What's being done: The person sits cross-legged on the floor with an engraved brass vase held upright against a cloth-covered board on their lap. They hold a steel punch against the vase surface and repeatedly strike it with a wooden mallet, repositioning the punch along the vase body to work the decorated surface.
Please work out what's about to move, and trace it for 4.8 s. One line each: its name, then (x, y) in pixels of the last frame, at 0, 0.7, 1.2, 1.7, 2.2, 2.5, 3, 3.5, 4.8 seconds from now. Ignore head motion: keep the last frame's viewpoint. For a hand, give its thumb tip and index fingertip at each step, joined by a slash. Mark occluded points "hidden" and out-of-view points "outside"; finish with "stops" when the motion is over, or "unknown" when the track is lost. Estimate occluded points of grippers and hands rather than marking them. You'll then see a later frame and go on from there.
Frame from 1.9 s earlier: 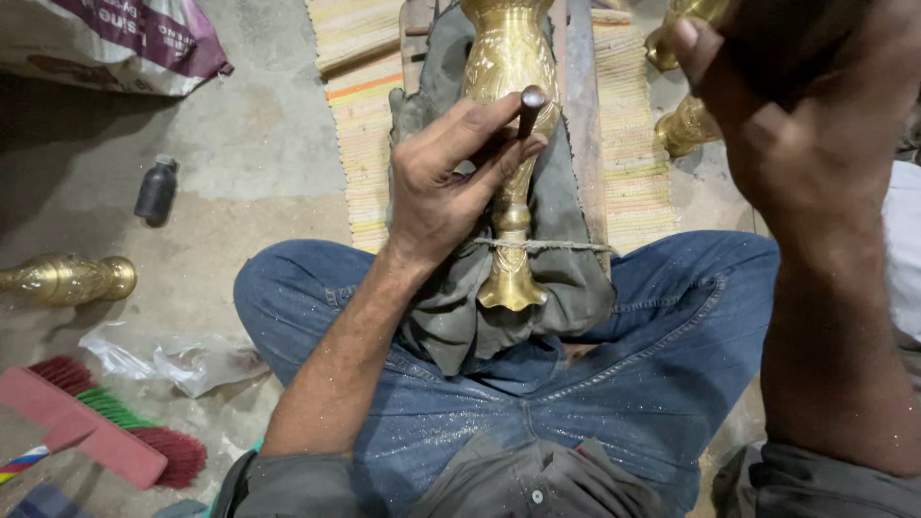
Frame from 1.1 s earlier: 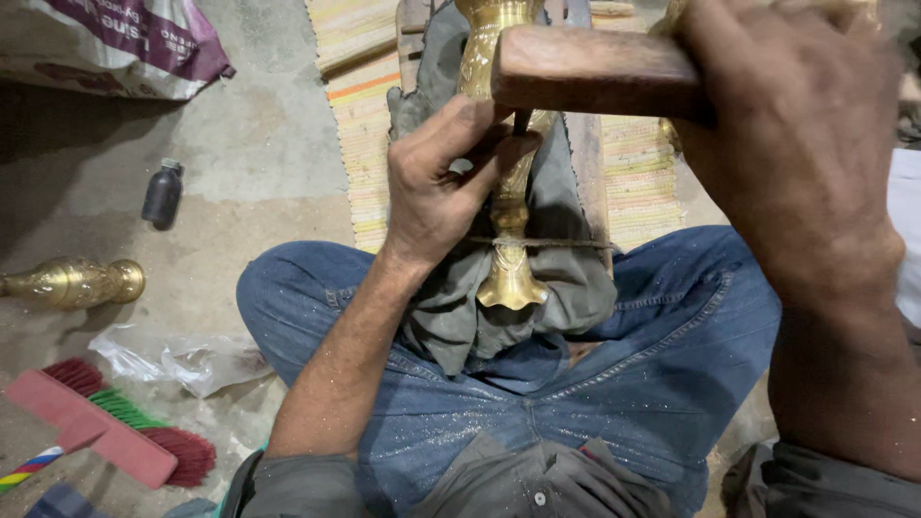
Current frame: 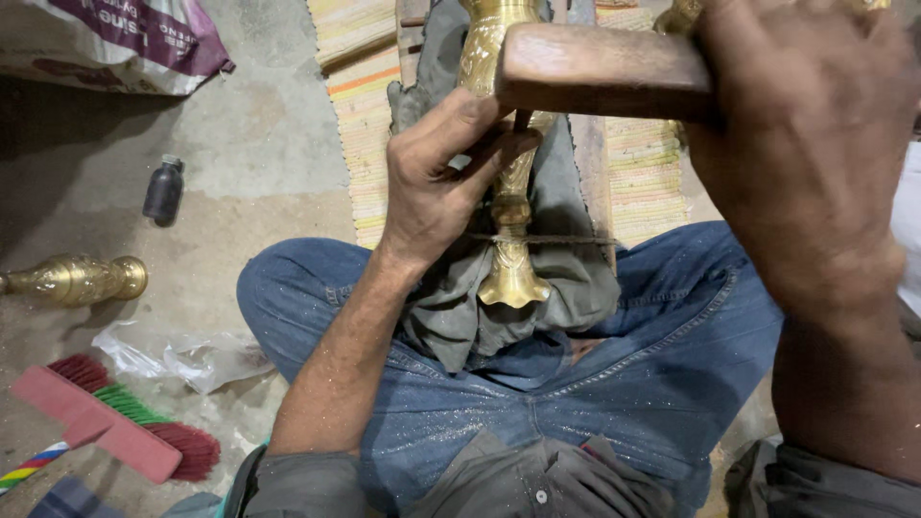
steel punch: (522, 119) (525, 107) (524, 119) (518, 103) (532, 95) (530, 101) (520, 107) (528, 100) (531, 97)
wooden mallet: (662, 78) (684, 61) (681, 71) (700, 42) (697, 31) (677, 62) (703, 47) (734, 49) (730, 42)
left hand: (528, 147)/(522, 98) (525, 144)/(522, 99) (535, 145)/(527, 104) (528, 139)/(515, 84) (535, 142)/(523, 90) (530, 131)/(517, 82) (530, 147)/(522, 93) (531, 144)/(519, 91) (533, 137)/(528, 81)
right hand: (691, 92)/(698, 43) (701, 101)/(715, 65) (697, 83)/(714, 54) (714, 73)/(721, 34) (694, 76)/(709, 23) (718, 80)/(729, 44) (704, 74)/(703, 39) (694, 82)/(704, 49) (704, 77)/(730, 52)

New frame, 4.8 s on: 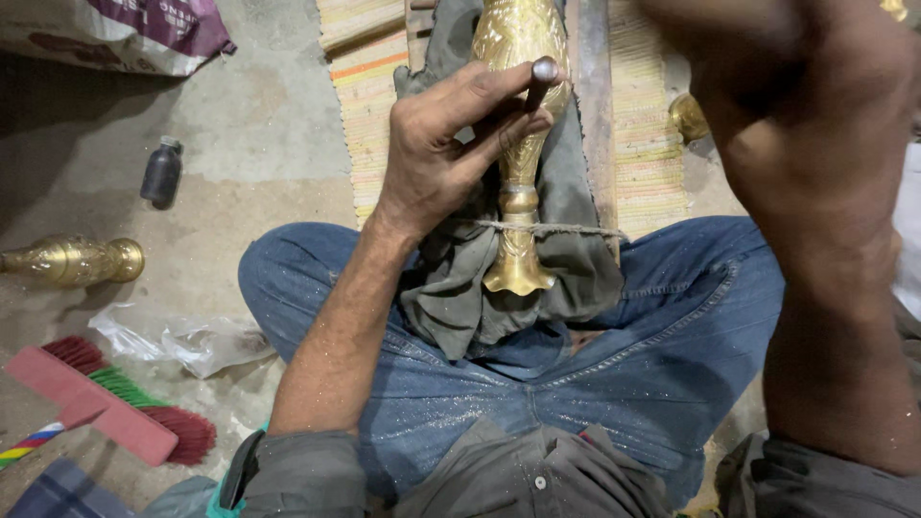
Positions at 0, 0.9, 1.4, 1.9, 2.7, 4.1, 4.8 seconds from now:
steel punch: (538, 86) (535, 92) (526, 111) (516, 81) (523, 90) (501, 101) (519, 98)
wooden mallet: (741, 36) (742, 46) (677, 76) (714, 55) (722, 48) (604, 54) (667, 42)
left hand: (539, 127)/(536, 70) (535, 132)/(538, 83) (531, 135)/(536, 86) (523, 120)/(529, 75) (525, 124)/(533, 77) (517, 137)/(504, 86) (519, 133)/(510, 83)
right hand: (713, 70)/(741, 46) (712, 81)/(719, 25) (720, 92)/(730, 44) (733, 91)/(756, 27) (729, 88)/(739, 32) (556, 90)/outside (667, 61)/(678, 9)

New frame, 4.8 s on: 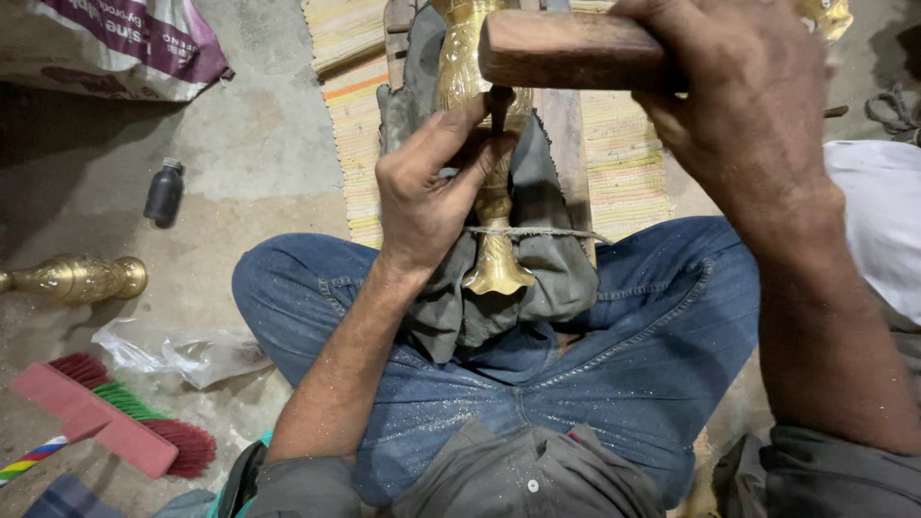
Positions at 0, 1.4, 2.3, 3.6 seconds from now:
steel punch: (498, 111) (501, 113) (495, 123) (488, 130)
wooden mallet: (633, 55) (646, 24) (655, 63) (642, 62)
right hand: (636, 72)/(640, 24) (642, 60)/(668, 10) (632, 72)/(657, 39) (627, 65)/(634, 13)

